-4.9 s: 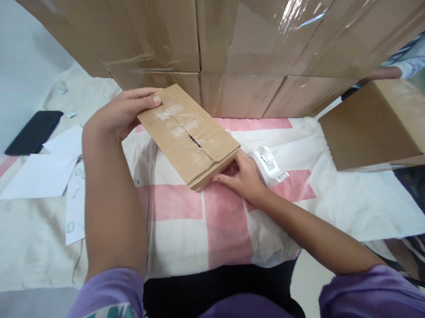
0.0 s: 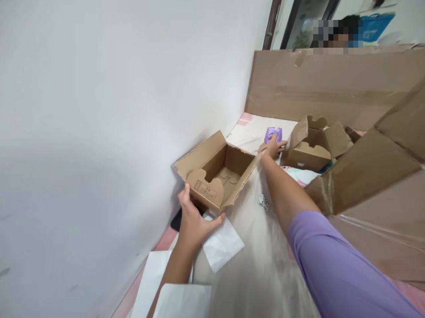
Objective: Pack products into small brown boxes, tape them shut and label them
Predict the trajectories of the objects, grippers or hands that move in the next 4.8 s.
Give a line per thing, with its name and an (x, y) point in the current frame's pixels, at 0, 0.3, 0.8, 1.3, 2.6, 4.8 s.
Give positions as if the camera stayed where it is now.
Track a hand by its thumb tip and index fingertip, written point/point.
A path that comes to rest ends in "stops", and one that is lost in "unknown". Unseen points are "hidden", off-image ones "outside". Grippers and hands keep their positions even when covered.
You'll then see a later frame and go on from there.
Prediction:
small brown cardboard box: (216, 174) (216, 177) (225, 188) (227, 188) hidden hidden
purple soft product pack: (273, 135) (275, 143) (290, 273) outside (319, 314) hidden
white sheet of label stickers: (184, 302) outside outside outside outside outside
left hand: (220, 213)/(185, 184) (219, 215)/(184, 182) (222, 217)/(190, 181) (225, 216)/(194, 180) unknown
right hand: (266, 144)/(269, 138) (270, 155)/(276, 150) (310, 292)/(311, 268) outside outside/(319, 266) unknown

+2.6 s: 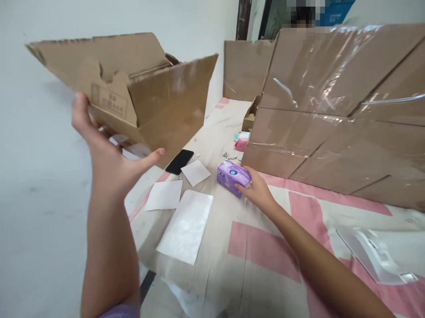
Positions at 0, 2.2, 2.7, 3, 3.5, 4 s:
small brown cardboard box: (136, 93) hidden (264, 233) (269, 241) (279, 253) (282, 244)
purple soft product pack: (233, 178) outside outside (298, 295) outside outside

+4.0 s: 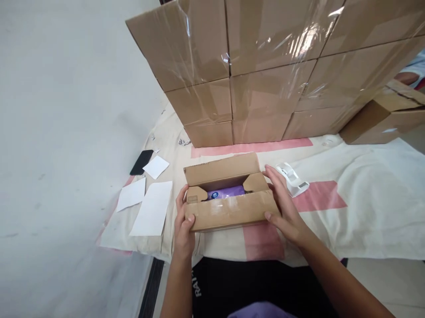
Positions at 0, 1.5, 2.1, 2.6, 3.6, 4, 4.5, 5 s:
small brown cardboard box: (227, 196) (220, 177) (217, 175) (208, 176) stops
right hand: (262, 209)/(265, 172) (308, 168)/(301, 178) (303, 178)/(300, 182) (304, 177)/(305, 184) (309, 189)/(318, 203) (304, 188)/(320, 204) stops

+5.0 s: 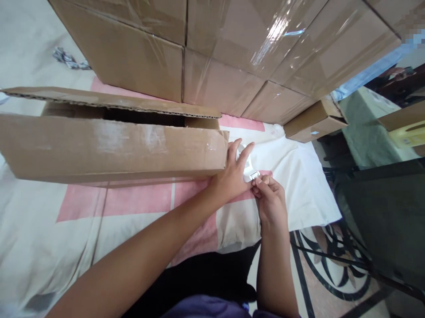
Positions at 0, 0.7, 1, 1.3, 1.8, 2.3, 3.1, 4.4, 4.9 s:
left hand: (254, 175)/(252, 145) (255, 176)/(249, 144) (253, 177)/(250, 145) (253, 176)/(249, 145) (254, 176)/(248, 145) (257, 176)/(248, 146) (253, 176)/(248, 146) (265, 181)/(261, 183) (281, 206)/(283, 227)
right hand: (255, 178)/(264, 193) (254, 179)/(264, 191) (254, 180)/(262, 191) (253, 178)/(262, 190) (256, 180)/(262, 191) (260, 180)/(267, 194) (254, 179)/(264, 192) (257, 184)/(260, 182) unknown

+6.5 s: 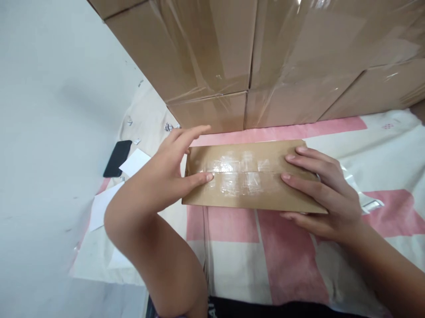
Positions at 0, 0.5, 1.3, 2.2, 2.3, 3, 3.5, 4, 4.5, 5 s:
small brown cardboard box: (252, 176) (255, 176) (260, 180) (261, 184) stops
white sheet of label stickers: (120, 259) (120, 259) (120, 259) (148, 221) (172, 215) (182, 217) (179, 217) (173, 221) (181, 222) (195, 231)
piece of clear tape: (207, 177) (211, 172) (214, 186) stops
left hand: (210, 172)/(210, 144) (219, 169)/(218, 152) (19, 173)/(34, 139) (145, 256)/(154, 246) (169, 251)/(175, 242) (171, 210)/(177, 197) (166, 210)/(171, 197) (132, 243)/(137, 229) (165, 247)/(164, 230) (179, 256)/(174, 233)
right hand: (279, 211)/(279, 182) (278, 210)/(282, 181) (288, 204)/(301, 181) (286, 202)/(299, 189) (286, 201)/(298, 188) (291, 203)/(300, 189) stops

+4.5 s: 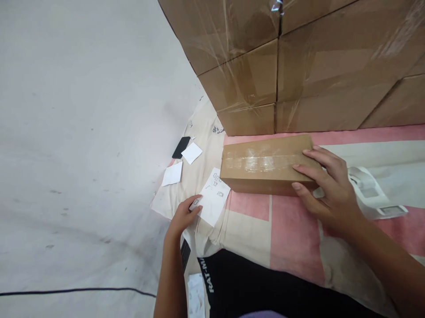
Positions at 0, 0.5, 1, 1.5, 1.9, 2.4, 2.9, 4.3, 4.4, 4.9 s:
white sheet of label stickers: (212, 197) (221, 200) (228, 200) (226, 201) (221, 194) (218, 197) (217, 198) (212, 192) stops
left hand: (200, 206)/(201, 197) (209, 206)/(208, 195) (216, 207)/(217, 204) (213, 207)/(214, 206) (204, 203)/(206, 200) (207, 211)/(205, 201) (205, 210)/(203, 207) (205, 209)/(200, 211) stops

